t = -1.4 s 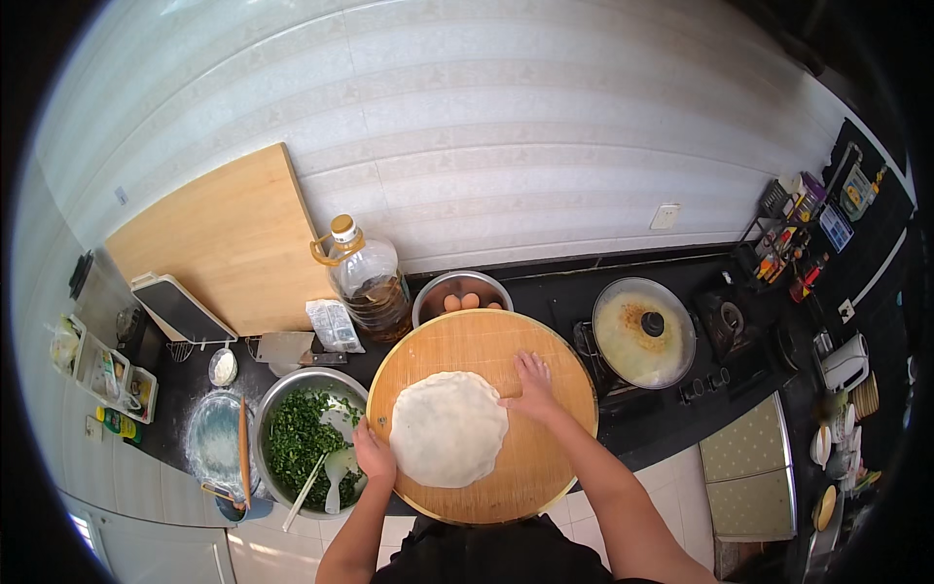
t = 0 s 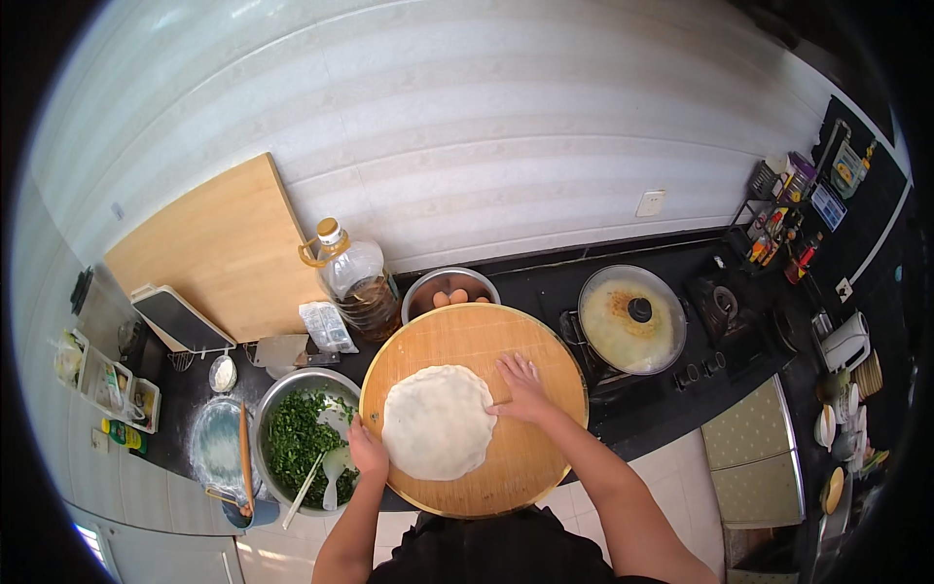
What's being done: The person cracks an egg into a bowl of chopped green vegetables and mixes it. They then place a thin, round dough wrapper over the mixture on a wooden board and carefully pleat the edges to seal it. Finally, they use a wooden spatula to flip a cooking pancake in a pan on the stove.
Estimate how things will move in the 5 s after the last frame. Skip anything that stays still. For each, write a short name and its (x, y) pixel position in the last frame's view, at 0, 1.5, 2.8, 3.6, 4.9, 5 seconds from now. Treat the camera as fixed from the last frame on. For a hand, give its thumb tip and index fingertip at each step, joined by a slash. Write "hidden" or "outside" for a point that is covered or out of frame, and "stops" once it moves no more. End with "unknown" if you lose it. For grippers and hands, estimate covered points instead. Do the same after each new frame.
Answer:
right hand: (489, 413)/(500, 362) (491, 431)/(497, 376) (485, 445)/(493, 390) (483, 456)/(492, 397) (483, 459)/(486, 455) (483, 460)/(486, 456)

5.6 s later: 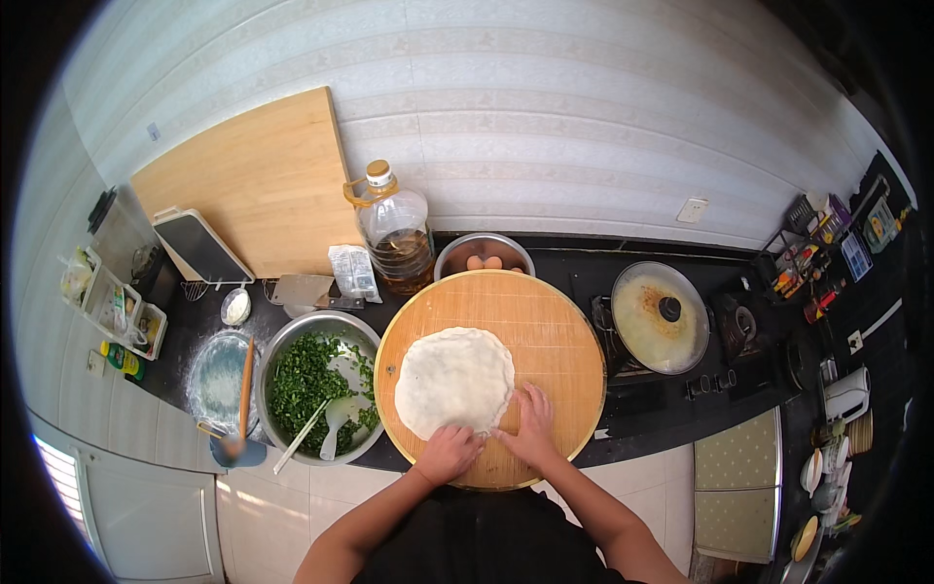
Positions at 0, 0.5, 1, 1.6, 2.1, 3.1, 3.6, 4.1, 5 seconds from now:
left hand: (479, 447)/(478, 442) (475, 453)/(479, 441) (463, 463)/(471, 441) (457, 460)/(464, 439) (450, 463)/(455, 442) (434, 461)/(438, 441) (428, 453)/(428, 437) (416, 431)/(388, 413) (421, 425)/(398, 429)
right hand: (497, 428)/(515, 393) (492, 430)/(514, 384) (484, 436)/(508, 387) (477, 439)/(507, 385) (472, 442)/(500, 387) (463, 443)/(485, 386) (465, 443)/(486, 387) (467, 439)/(493, 383) (511, 407)/(534, 369)

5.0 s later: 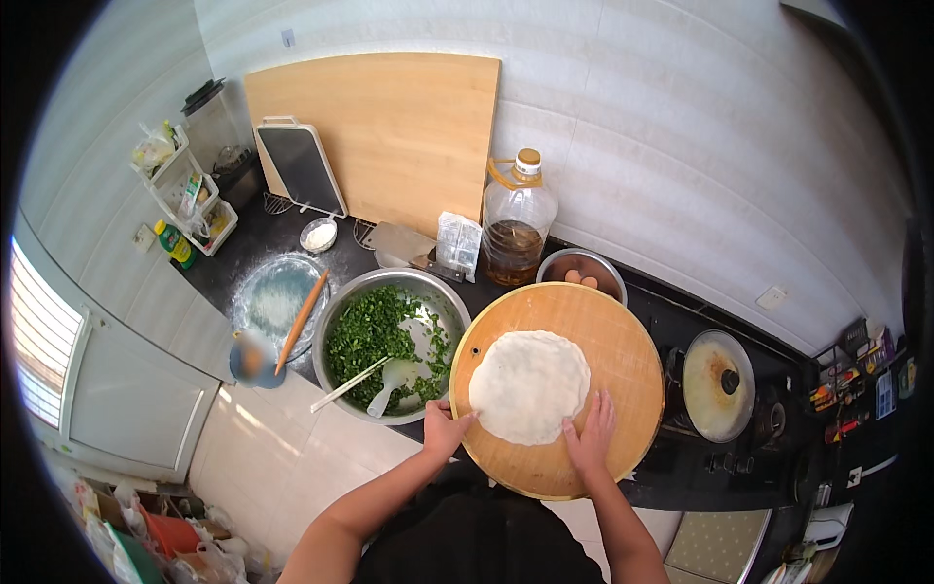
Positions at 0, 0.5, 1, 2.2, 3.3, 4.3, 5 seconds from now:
left hand: (475, 412)/(449, 408) (485, 414)/(470, 416) (483, 415)/(468, 411) (477, 412)/(462, 417) (480, 386)/(456, 367) (484, 369)/(455, 360) (486, 362)/(456, 355)

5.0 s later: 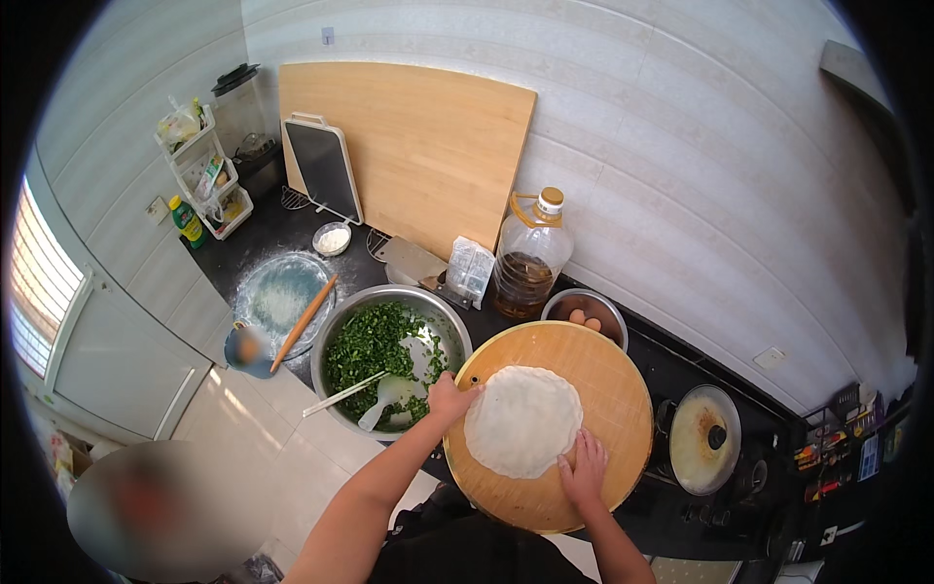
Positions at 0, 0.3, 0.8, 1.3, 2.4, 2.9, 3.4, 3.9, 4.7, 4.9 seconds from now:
left hand: (480, 389)/(452, 378) (481, 386)/(451, 376) (488, 382)/(454, 376) (489, 377)/(452, 370) (500, 370)/(445, 342) (507, 366)/(456, 327) (517, 368)/(476, 322) (528, 370)/(497, 320) unknown

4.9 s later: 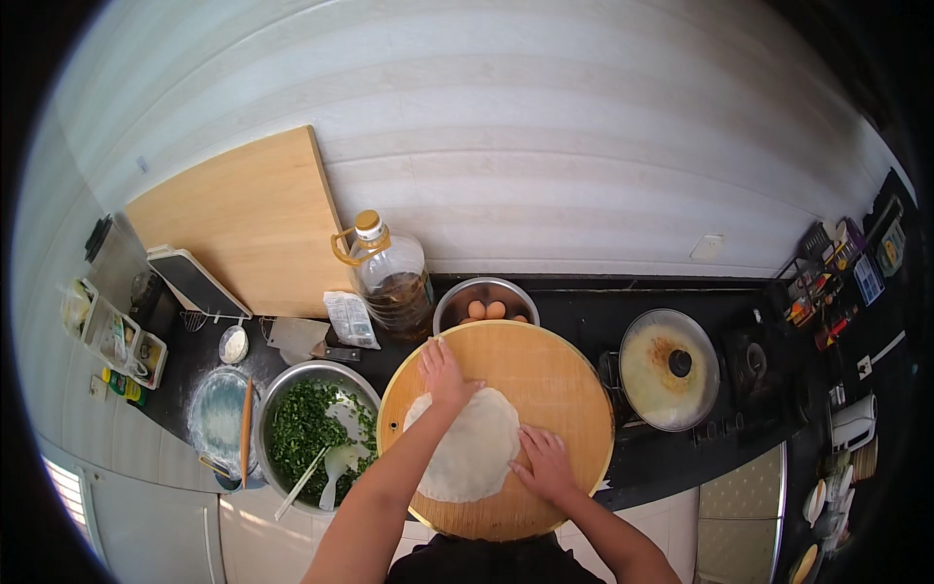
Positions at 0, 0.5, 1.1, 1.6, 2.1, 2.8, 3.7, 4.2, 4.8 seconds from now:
right hand: (513, 463)/(522, 431) (511, 463)/(522, 431) (511, 463)/(521, 433) (509, 464)/(520, 432) (515, 452)/(519, 428) (528, 462)/(522, 444) (524, 472)/(519, 458) (516, 488)/(509, 476) (504, 501)/(497, 490)

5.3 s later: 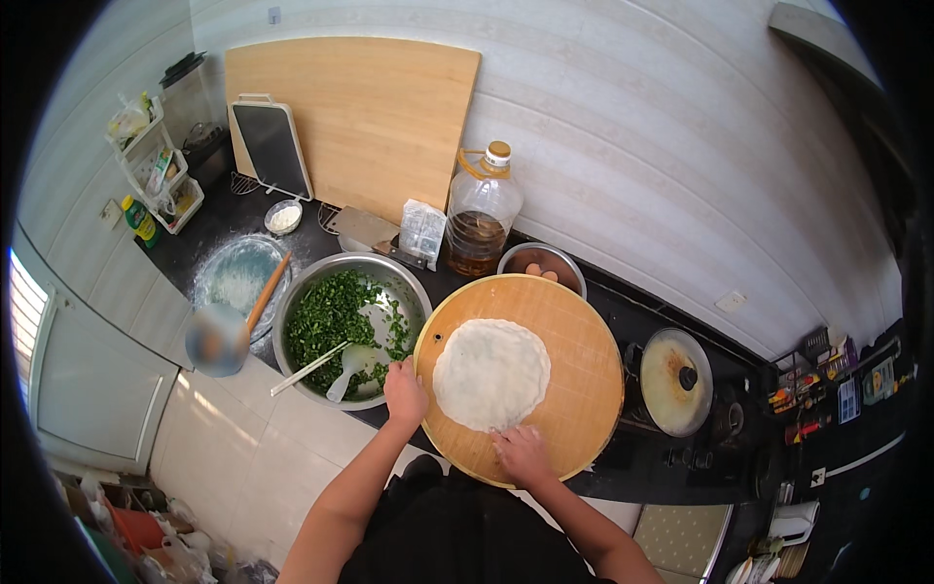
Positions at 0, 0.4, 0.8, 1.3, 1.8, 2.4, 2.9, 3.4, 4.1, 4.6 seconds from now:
right hand: (496, 446)/(492, 431) (482, 446)/(477, 430) (474, 443)/(468, 426) (458, 432)/(453, 416) (449, 420)/(443, 405) (441, 394)/(438, 382) (447, 372)/(443, 363) (453, 356)/(452, 349) (469, 335)/(470, 333) (484, 329)/(488, 330)

